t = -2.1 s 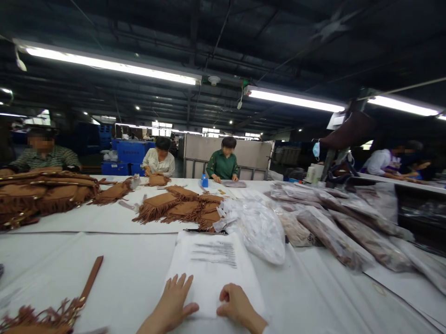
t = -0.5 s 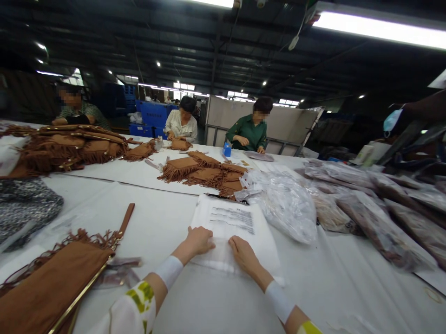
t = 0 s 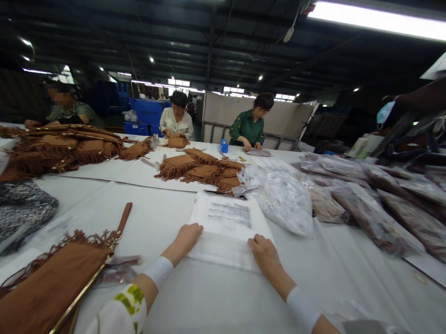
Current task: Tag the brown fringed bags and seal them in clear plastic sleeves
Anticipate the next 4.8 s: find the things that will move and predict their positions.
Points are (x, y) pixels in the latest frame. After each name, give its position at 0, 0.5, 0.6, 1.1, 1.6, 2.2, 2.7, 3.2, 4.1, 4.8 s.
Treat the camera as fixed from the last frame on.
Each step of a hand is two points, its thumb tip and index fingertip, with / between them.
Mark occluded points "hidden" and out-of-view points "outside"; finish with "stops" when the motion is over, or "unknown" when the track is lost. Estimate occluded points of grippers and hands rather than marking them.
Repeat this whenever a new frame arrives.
large clear plastic sleeve with printed text: (226, 230) (223, 239) (223, 255) (213, 280) (211, 310) outside outside outside outside outside
right hand: (253, 243)/(249, 247) (275, 272)/(278, 273) (279, 277)/(281, 286) outside outside outside outside outside outside outside

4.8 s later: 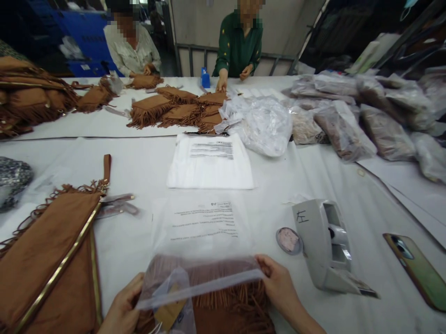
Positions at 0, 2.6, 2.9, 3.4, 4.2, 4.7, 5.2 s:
brown fringed bag: (206, 302) (199, 312) (198, 311) (188, 320) (182, 309) (192, 267) (199, 276)
large clear plastic sleeve with printed text: (202, 243) (205, 265) (203, 267) (195, 276) (188, 267) (195, 256) (200, 270)
small clear plastic pouch: (174, 302) (154, 320) (157, 330) outside outside (157, 280) (167, 293)
tan paper hang tag: (169, 310) (149, 319) (152, 332) outside outside (149, 283) (157, 294)
left hand: (154, 300)/(159, 287) (120, 314)/(122, 319) outside outside outside/(118, 329) (127, 299)/(121, 309) (135, 313)/(140, 316)
right hand: (252, 269)/(253, 266) (266, 329)/(259, 315) (263, 320)/(253, 313) outside/(251, 322) (257, 333)/(246, 319) (252, 305)/(248, 300) (256, 292)/(252, 284)

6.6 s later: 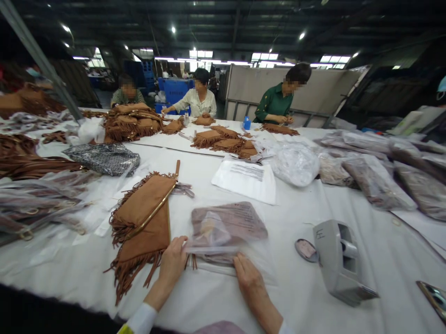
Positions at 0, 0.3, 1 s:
brown fringed bag: (229, 232) (229, 229) (231, 220)
small clear plastic pouch: (215, 229) (214, 227) (212, 211)
left hand: (188, 245)/(192, 239) (230, 252)/(232, 252) (179, 248)/(182, 253)
right hand: (242, 267)/(232, 260) (228, 266)/(220, 260) (216, 231)/(210, 221)

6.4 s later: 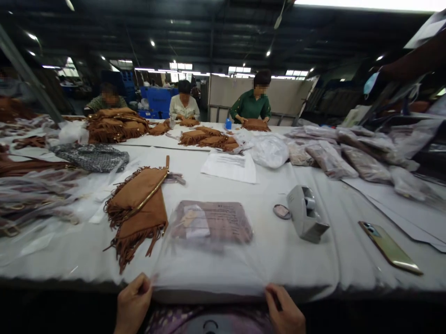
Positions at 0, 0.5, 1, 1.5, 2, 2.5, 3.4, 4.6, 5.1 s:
brown fringed bag: (213, 224) (213, 224) (211, 223) (217, 228) (217, 230) (218, 233) stops
large clear plastic sleeve with printed text: (211, 244) (210, 246) (211, 243) (217, 246) (217, 237) (217, 241) stops
small clear plastic pouch: (196, 222) (196, 222) (196, 222) (199, 228) (198, 224) (201, 231) (201, 224) stops
tan paper hang tag: (188, 218) (188, 218) (189, 217) (192, 225) (193, 223) (194, 227) hidden hidden hidden
piece of clear tape: hidden hidden hidden hidden hidden hidden hidden (326, 234) (303, 232)
left hand: (156, 277)/(144, 295) (149, 263)/(166, 248) (169, 257)/(180, 248) (174, 257)/(179, 262) (174, 230)/(176, 236) (172, 236)/(174, 238) (214, 264)/(224, 247) (217, 268)/(227, 251) (219, 269)/(226, 247)
right hand: (268, 291)/(265, 287) (275, 281)/(258, 258) (253, 263)/(239, 254) (260, 260)/(254, 258) (261, 235)/(261, 251) (263, 248)/(261, 253) (258, 244)/(260, 250) (331, 235)/(328, 241) (303, 238)/(303, 243)

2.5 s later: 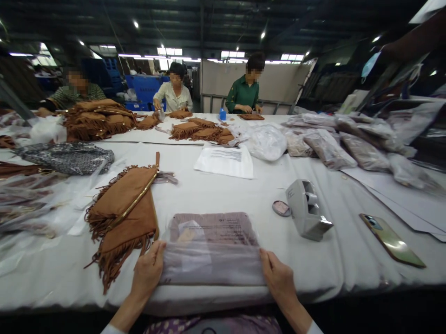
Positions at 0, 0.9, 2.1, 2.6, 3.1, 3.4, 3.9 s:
piece of clear tape: hidden hidden (331, 234) (307, 234) (246, 240) (233, 239) (238, 243)
left hand: (163, 247)/(165, 248) (210, 277)/(220, 258) (214, 277)/(224, 259) (216, 279)/(223, 256) (216, 279)/(222, 254) stops
right hand: (263, 254)/(261, 258) (258, 248)/(260, 253) (337, 236)/(333, 241) (308, 242)/(306, 245) (257, 243)/(254, 252) (242, 241)/(241, 241) (240, 236)/(241, 247)

